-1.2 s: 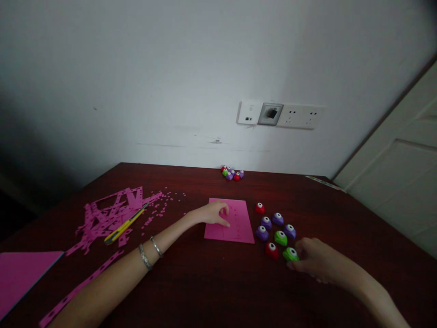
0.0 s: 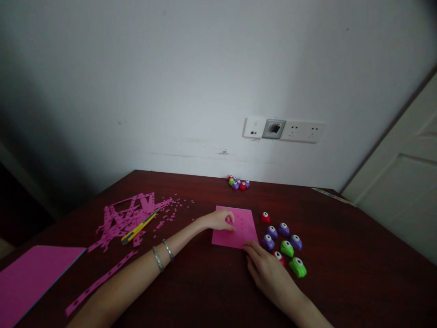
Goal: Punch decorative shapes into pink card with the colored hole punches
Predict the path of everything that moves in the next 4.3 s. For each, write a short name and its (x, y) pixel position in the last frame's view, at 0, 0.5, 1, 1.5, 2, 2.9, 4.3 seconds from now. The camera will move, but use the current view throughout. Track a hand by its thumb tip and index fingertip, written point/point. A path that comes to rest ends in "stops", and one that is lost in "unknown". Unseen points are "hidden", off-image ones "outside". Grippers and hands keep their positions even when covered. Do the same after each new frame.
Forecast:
purple hole punch: (236, 186) (236, 186) (236, 186) (237, 184) (238, 183) (234, 212) (254, 241)
left hand: (236, 231)/(234, 225) (228, 201)/(227, 202) (237, 189)/(232, 187) (238, 189)/(233, 187) (238, 188)/(234, 190) (234, 218)/(232, 213) (231, 217)/(231, 214)
right hand: (251, 257)/(238, 249) (251, 257)/(238, 250) (253, 258)/(240, 248) (253, 258)/(240, 249) (253, 257)/(240, 248) (254, 250)/(247, 246) (254, 240)/(258, 249)

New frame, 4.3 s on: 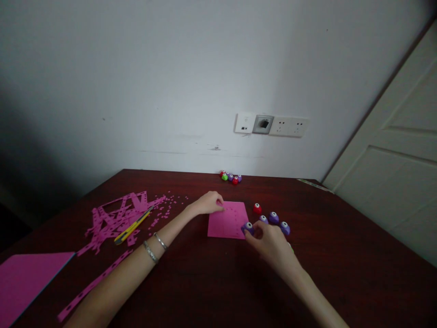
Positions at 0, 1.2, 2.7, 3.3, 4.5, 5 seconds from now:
purple hole punch: (248, 229) (242, 236) (247, 232) (248, 232) (238, 232) (238, 234)
left hand: (225, 210)/(225, 207) (226, 219)/(226, 209) (224, 207)/(225, 207) (225, 207)/(225, 207) (227, 214)/(225, 214) (231, 219)/(230, 213)
right hand: (247, 230)/(251, 237) (242, 240)/(247, 249) (246, 235)/(251, 243) (247, 234)/(252, 242) (238, 235)/(244, 242) (244, 243)/(247, 249)

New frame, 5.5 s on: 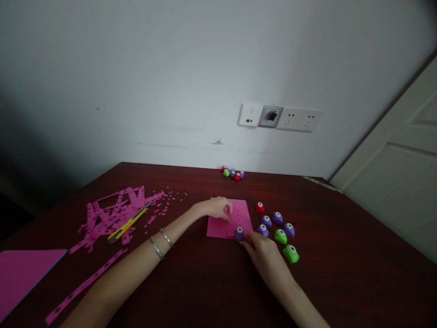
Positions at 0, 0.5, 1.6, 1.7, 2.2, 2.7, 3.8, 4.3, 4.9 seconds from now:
purple hole punch: (239, 234) (239, 235) (240, 237) (240, 237) (240, 237) (240, 236) (239, 234) (233, 245) (288, 203)
small punched pink card: (234, 220) (233, 222) (238, 212) (238, 212) (238, 212) (238, 212) (234, 221) stops
left hand: (230, 223)/(229, 216) (235, 210)/(232, 211) (249, 233)/(234, 239) (248, 235)/(232, 240) (248, 235)/(233, 238) (244, 229)/(232, 227) (234, 224)/(229, 218) stops
right hand: (244, 241)/(247, 248) (244, 234)/(250, 245) (241, 233)/(248, 241) stops

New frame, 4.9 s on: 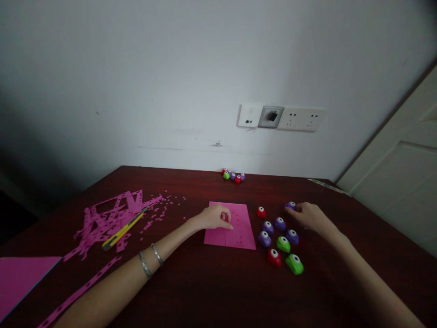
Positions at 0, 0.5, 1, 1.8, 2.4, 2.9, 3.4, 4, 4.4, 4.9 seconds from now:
green hole punch: (226, 176) (226, 176) (226, 176) (226, 176) (226, 176) (227, 175) (228, 174) (230, 186) (228, 199) (230, 210)
left hand: (233, 230)/(228, 224) (234, 230)/(228, 225) (233, 230)/(229, 224) (232, 230)/(228, 223) (227, 179)/(225, 178) (229, 177)/(223, 176) (229, 178)/(225, 176) (230, 190)/(228, 189) (229, 202)/(227, 198) (231, 211)/(230, 207)
right hand: (286, 208)/(294, 220) (284, 213)/(293, 223) (286, 203)/(292, 213) (249, 234)/(249, 243) (250, 235)/(246, 241) (249, 234)/(247, 240) (249, 234)/(247, 239) (249, 236)/(246, 238) (248, 237)/(245, 238) (240, 216)/(243, 221)

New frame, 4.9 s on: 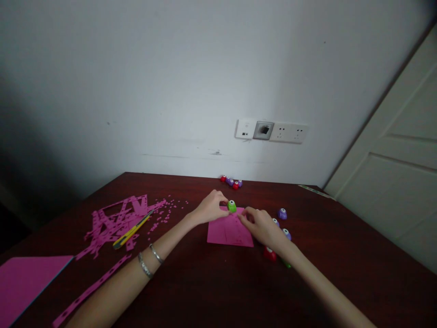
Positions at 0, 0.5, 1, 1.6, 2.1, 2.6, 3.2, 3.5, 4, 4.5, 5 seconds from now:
green hole punch: (232, 207) (234, 214) (236, 217) (246, 234) (244, 234) (244, 235) (244, 231) (244, 232) (244, 232) (251, 224) (251, 225)
small punched pink card: (233, 229) (233, 229) (233, 229) (233, 227) (232, 227) (232, 227) (233, 218) (233, 216) (234, 218) (236, 212) (237, 212)
left hand: (231, 211)/(231, 208) (232, 218)/(232, 217) (234, 222)/(231, 219) (227, 221)/(224, 216) (228, 222)/(225, 215) (228, 220)/(225, 216) (224, 207)/(224, 207) (224, 205)/(223, 205) (224, 207)/(224, 206) (227, 203)/(224, 202) (227, 203)/(225, 203)
right hand: (240, 215)/(242, 220) (234, 214)/(241, 224) (235, 217)/(241, 228) (246, 236)/(251, 246) (246, 241)/(249, 248) (245, 243)/(249, 250) (246, 239)/(251, 247) (245, 240)/(250, 247) (245, 239)/(250, 246) (250, 231)/(257, 242) (250, 232)/(258, 241)

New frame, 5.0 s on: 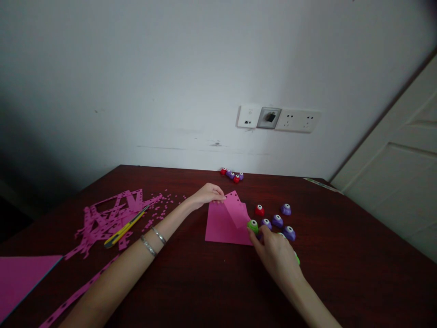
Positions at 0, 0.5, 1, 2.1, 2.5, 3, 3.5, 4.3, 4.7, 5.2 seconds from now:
green hole punch: (253, 226) (252, 226) (254, 224) (248, 229) (241, 235) (239, 238) stops
small punched pink card: (237, 209) (236, 208) (236, 208) (237, 212) (236, 220) stops
left hand: (226, 199)/(224, 199) (226, 198)/(224, 198) (226, 198)/(225, 198) (227, 202)/(226, 201) (229, 207)/(227, 207) (229, 210)/(227, 210) (229, 211)/(228, 210) (231, 209)/(229, 211) (230, 210)/(231, 210) (231, 205)/(225, 210)
right hand: (251, 230)/(260, 241) (252, 231)/(259, 241) (252, 229)/(260, 239) (247, 234)/(254, 242) (242, 239)/(247, 245) (241, 247)/(246, 250) (244, 246)/(246, 252) (244, 246)/(243, 248) (245, 245)/(243, 247) (246, 233)/(248, 241)

